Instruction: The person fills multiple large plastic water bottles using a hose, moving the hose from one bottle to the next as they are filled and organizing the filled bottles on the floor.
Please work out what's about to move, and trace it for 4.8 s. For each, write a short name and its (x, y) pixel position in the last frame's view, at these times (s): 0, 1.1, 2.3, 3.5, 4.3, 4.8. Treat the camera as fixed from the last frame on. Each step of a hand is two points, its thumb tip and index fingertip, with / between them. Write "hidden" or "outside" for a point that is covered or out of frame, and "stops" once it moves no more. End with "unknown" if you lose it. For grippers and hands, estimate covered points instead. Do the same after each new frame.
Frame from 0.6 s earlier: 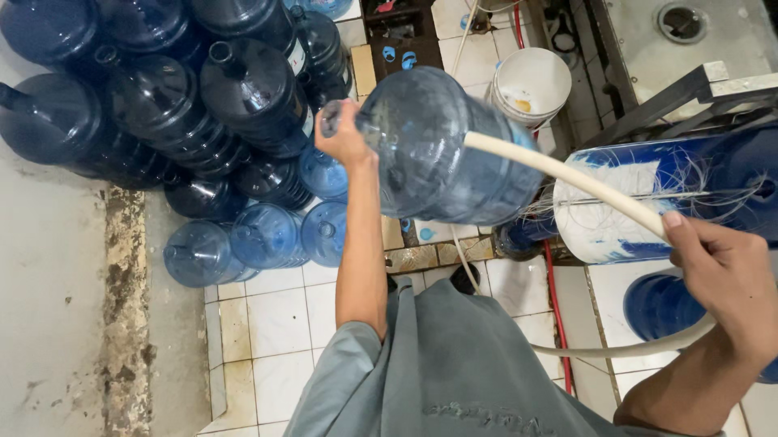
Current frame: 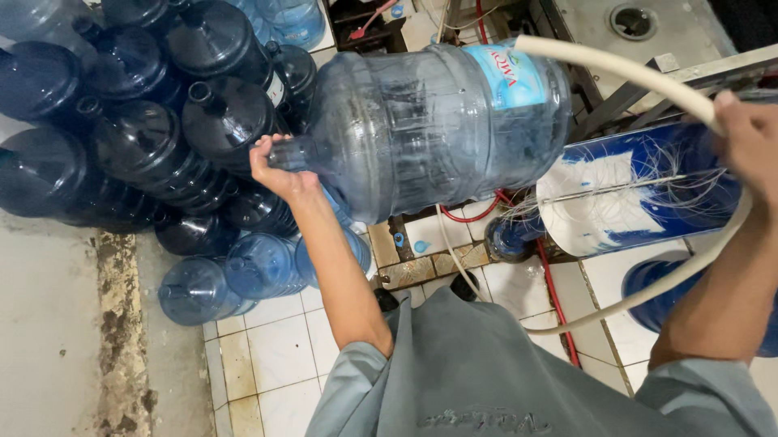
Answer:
large clear blue water bottle with label: (428, 131) (403, 123) (401, 157) (409, 153) (435, 158) (444, 146)
cream water hose: (656, 83) (664, 73) (602, 164) (566, 175) (672, 161) (682, 173)
left hand: (264, 143)/(262, 145) (231, 141)/(229, 140) (437, 98)/(417, 88) (431, 108)/(407, 98) (286, 149)/(278, 138) (251, 161)/(249, 160)
right hand: (726, 105)/(703, 135) (721, 82)/(693, 112) (690, 195)/(673, 208) (646, 208)/(644, 215) (753, 199)/(718, 220) (726, 183)/(702, 206)

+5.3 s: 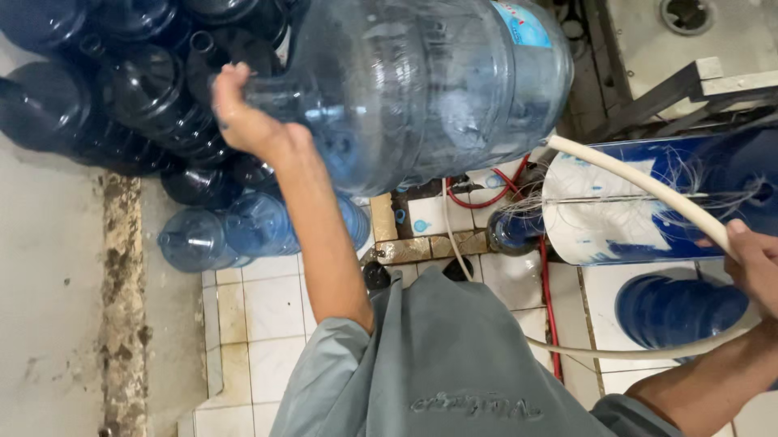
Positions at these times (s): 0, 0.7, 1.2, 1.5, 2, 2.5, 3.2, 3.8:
large clear blue water bottle with label: (419, 91) (352, 174) (193, 110) (167, 95) (176, 95) (199, 116) hidden hidden
cream water hose: (663, 192) (561, 124) (520, 132) (517, 121) (489, 135) (496, 207) outside outside
left hand: (231, 74)/(225, 64) (350, 110)/(325, 95) (164, 56)/(133, 48) (152, 48)/(124, 42) (162, 65)/(139, 63) (176, 96)/(110, 104) (467, 301)/(478, 271) outside
right hand: (732, 227)/(700, 249) (627, 162)/(625, 193) (568, 147)/(554, 173) (549, 156)/(538, 179) (517, 167)/(509, 190) (508, 244)/(496, 256) outside outside

